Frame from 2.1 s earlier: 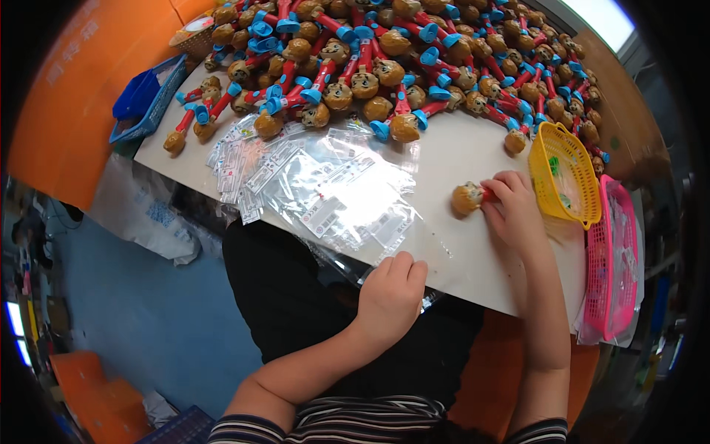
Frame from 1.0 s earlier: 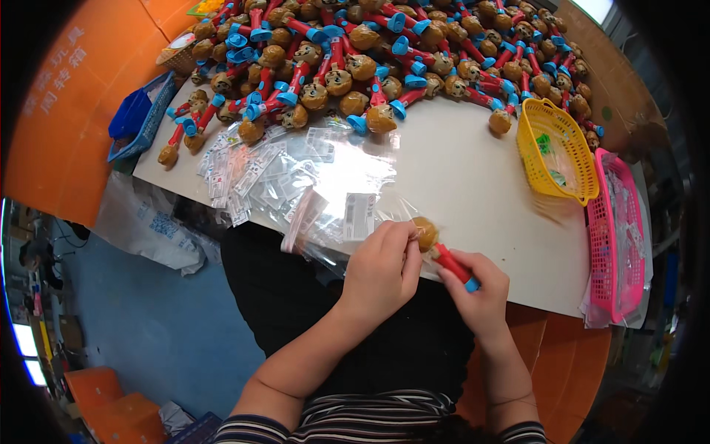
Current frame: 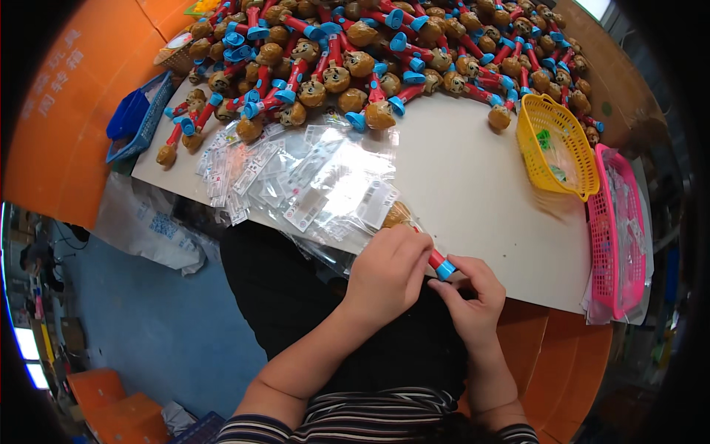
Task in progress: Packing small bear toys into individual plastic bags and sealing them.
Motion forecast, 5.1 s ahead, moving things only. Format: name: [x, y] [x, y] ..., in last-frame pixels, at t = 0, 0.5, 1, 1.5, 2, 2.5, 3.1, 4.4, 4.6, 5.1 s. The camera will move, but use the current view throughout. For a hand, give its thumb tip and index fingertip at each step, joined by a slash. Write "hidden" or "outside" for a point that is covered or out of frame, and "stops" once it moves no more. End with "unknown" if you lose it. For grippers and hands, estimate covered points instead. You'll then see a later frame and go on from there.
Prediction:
bear toy with red stem and blue base: [417, 236] [402, 237] [371, 224] [354, 220] [365, 238] [365, 233] [365, 228] [360, 222] [365, 225] [356, 219]
clear plastic bag with label: [375, 204] [378, 210] [364, 211] [353, 214] [363, 233] [364, 228] [363, 221] [358, 217] [362, 219] [355, 214]
left hand: [424, 252]/[426, 243] [424, 264]/[425, 256] [407, 272]/[409, 263] [387, 285]/[388, 273] [374, 300]/[351, 277] [373, 293]/[362, 277] [373, 283]/[363, 274] [368, 275]/[359, 265] [370, 275]/[357, 266] [365, 269]/[352, 258]
right hand: [437, 284]/[450, 257] [434, 283]/[445, 261] [420, 274]/[424, 242] [403, 264]/[404, 242] [424, 288]/[425, 268] [401, 319]/[390, 314] [395, 313]/[388, 307] [388, 306]/[384, 306] [395, 316]/[395, 321] [381, 307]/[373, 297]

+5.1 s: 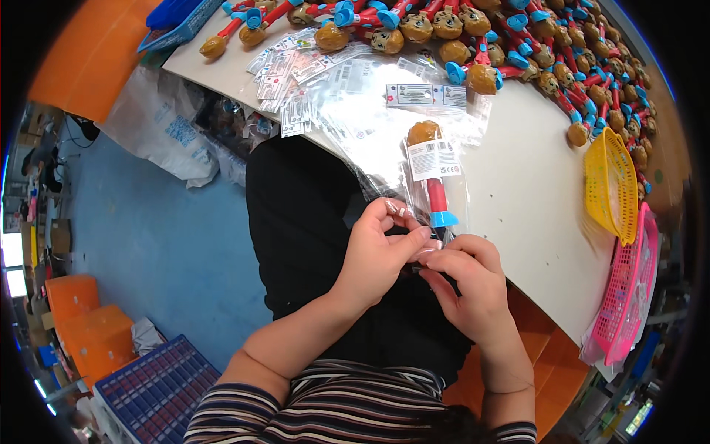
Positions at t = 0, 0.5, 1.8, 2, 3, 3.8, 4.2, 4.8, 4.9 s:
bear toy with red stem and blue base: [433, 173] [432, 173] [433, 168] [430, 161] [420, 152] [426, 155] [425, 155] [430, 158] [431, 157]
clear plastic bag with label: [433, 166] [432, 165] [433, 161] [430, 154] [419, 146] [425, 150] [424, 150] [429, 152] [430, 152]
left hand: [423, 230]/[411, 213] [424, 228]/[412, 214] [426, 225]/[413, 210] [419, 217]/[406, 204] [417, 211]/[403, 196] stops
right hand: [428, 276]/[433, 264] [437, 276]/[438, 266] [447, 263]/[448, 263] [447, 273]/[456, 283] [452, 261]/[461, 272] [453, 254]/[460, 257] [451, 249]/[457, 253] [453, 254]/[467, 266] [453, 261]/[469, 272]

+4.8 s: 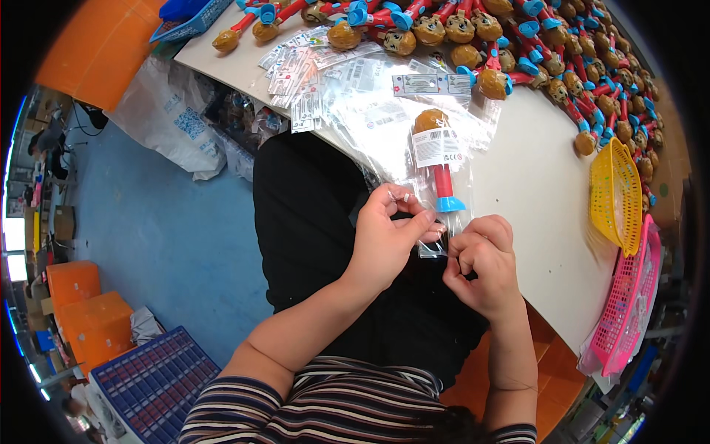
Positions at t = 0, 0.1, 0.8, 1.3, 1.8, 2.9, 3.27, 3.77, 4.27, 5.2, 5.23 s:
bear toy with red stem and blue base: [439, 160] [440, 159] [446, 175] [447, 175] [452, 176] [466, 186] [476, 190] [475, 197] [475, 240] [451, 250] [450, 249]
clear plastic bag with label: [438, 154] [439, 154] [447, 166] [446, 167] [451, 170] [471, 176] [480, 181] [478, 191] [477, 230] [444, 237] [444, 238]
thin adhesive backing strip: [435, 256] [434, 251] [615, 243] hidden hidden hidden hidden hidden hidden hidden hidden
left hand: [429, 213]/[415, 197] [428, 211]/[414, 196] [429, 236]/[417, 208] [435, 246]/[422, 211] [425, 269]/[409, 220] [426, 253]/[428, 251] [434, 244]/[425, 244] [442, 250]/[433, 226] [446, 292]/[446, 261] [429, 206]/[445, 202] [425, 203]/[445, 202]
right hand: [457, 257]/[471, 268] [457, 263]/[473, 275] [612, 248]/[616, 262] [629, 221]/[636, 208] [507, 245]/[506, 237] [498, 252]/[499, 247] [496, 254]/[496, 257] [502, 231]/[509, 209] [487, 295]/[503, 269] [461, 299]/[489, 280] [462, 298]/[487, 281]

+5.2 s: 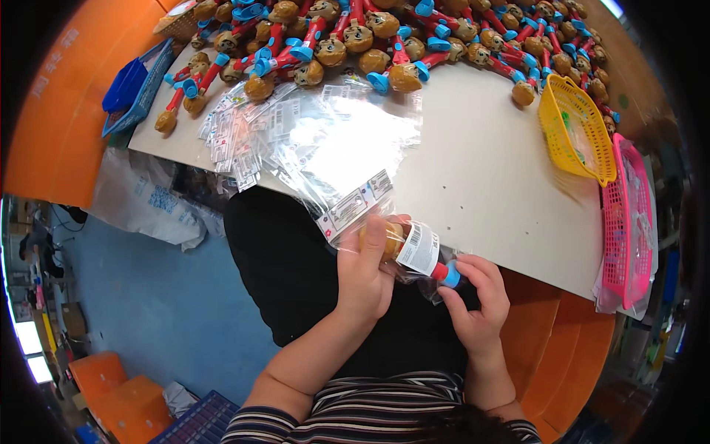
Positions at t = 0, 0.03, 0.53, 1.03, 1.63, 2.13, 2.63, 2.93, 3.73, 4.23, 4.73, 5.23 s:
bear toy with red stem and blue base: [410, 251] [409, 251] [404, 251] [387, 241] [363, 244] [339, 252] [308, 278] [200, 233] hidden hidden hidden hidden
clear plastic bag with label: [399, 242] [400, 242] [395, 244] [377, 229] [354, 232] [329, 243] [298, 269] [189, 233] hidden hidden hidden hidden
clear plastic bag with label: hidden hidden hidden hidden hidden hidden hidden hidden [301, 151] [319, 143] [323, 159] [335, 164]
left hand: [370, 220]/[389, 210] [365, 219]/[390, 209] [320, 218]/[394, 204] [332, 215]/[345, 184] [295, 231]/[320, 190] [287, 232]/[307, 210] [295, 259]/[294, 236] [170, 229]/[174, 222] [323, 166]/[314, 146] [371, 197]/[360, 175] [386, 220]/[370, 193] [388, 233]/[373, 205]
right hand: [442, 291]/[460, 266] [442, 290]/[459, 268] [442, 281]/[454, 264] [440, 262]/[439, 244] [416, 257]/[412, 243] [379, 293]/[403, 242] [347, 314]/[356, 255] [274, 341]/[248, 296] [412, 216]/[419, 198] [392, 176]/[398, 150] [388, 181]/[395, 152] [391, 187]/[396, 158]

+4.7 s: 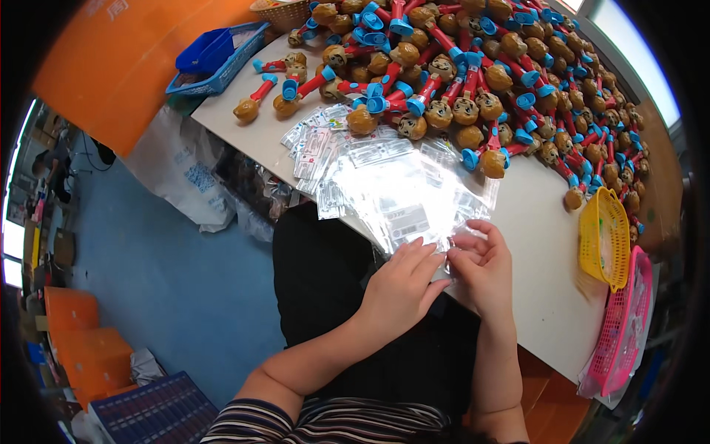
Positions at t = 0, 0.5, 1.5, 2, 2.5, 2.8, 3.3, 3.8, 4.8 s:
clear plastic bag with label: [404, 213] [412, 220] [420, 255] [520, 239] [510, 247] [509, 259] [535, 237] [529, 236] [559, 275]
yellow plastic basket: [605, 239] [605, 239] [605, 239] [605, 239] [605, 239] [605, 239] [605, 239] [605, 239] [597, 254]
clear plastic bag with label: hidden hidden hidden [401, 196] [401, 196] [406, 207] [415, 215] stops
left hand: [443, 284]/[439, 258] [441, 295]/[438, 269] [418, 272]/[392, 234] [417, 266]/[404, 233] [413, 279]/[421, 260] [417, 280]/[427, 270] [441, 303]/[442, 280] [512, 306]/[523, 277] [540, 335]/[553, 301]
right hand: [454, 251]/[464, 226] [454, 257]/[463, 231] [470, 276]/[481, 262] [545, 276]/[556, 263] [535, 280]/[542, 271] [538, 282]/[544, 275] [547, 277]/[557, 269] [539, 281]/[553, 270] [587, 298]/[601, 281]

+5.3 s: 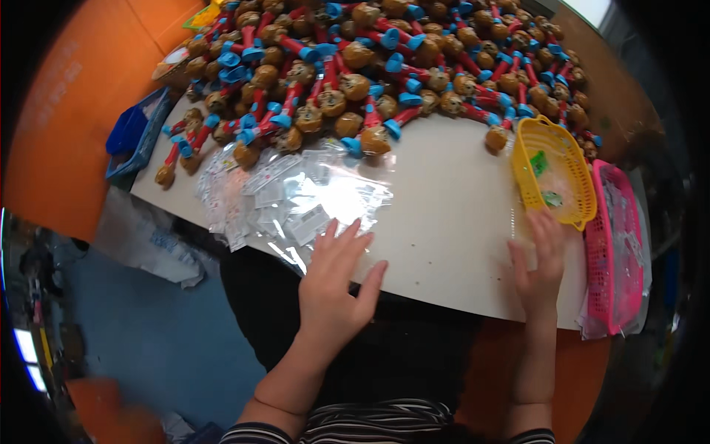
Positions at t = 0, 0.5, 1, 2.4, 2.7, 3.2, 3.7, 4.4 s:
clear plastic bag with label: [305, 220] [330, 218] [336, 216] [353, 215] [352, 209] [363, 214] [363, 225] [366, 228]
bear toy with red stem and blue base: [373, 125] [373, 125] [373, 125] [434, 257] [430, 273] [433, 278] [430, 297] [423, 273]
left hand: [385, 269]/[376, 240] [363, 263]/[360, 247] [367, 267]/[354, 244] [382, 254]/[376, 242] [373, 244]/[367, 237] [386, 256]/[382, 243] [393, 254]/[385, 251] [398, 260]/[394, 253]
right hand: [519, 243]/[533, 210] [435, 238]/[435, 214] [367, 233]/[377, 213] [446, 273]/[449, 252] [438, 288]/[436, 269] [449, 301]/[455, 293] [442, 324]/[444, 325] [438, 301]/[436, 297]

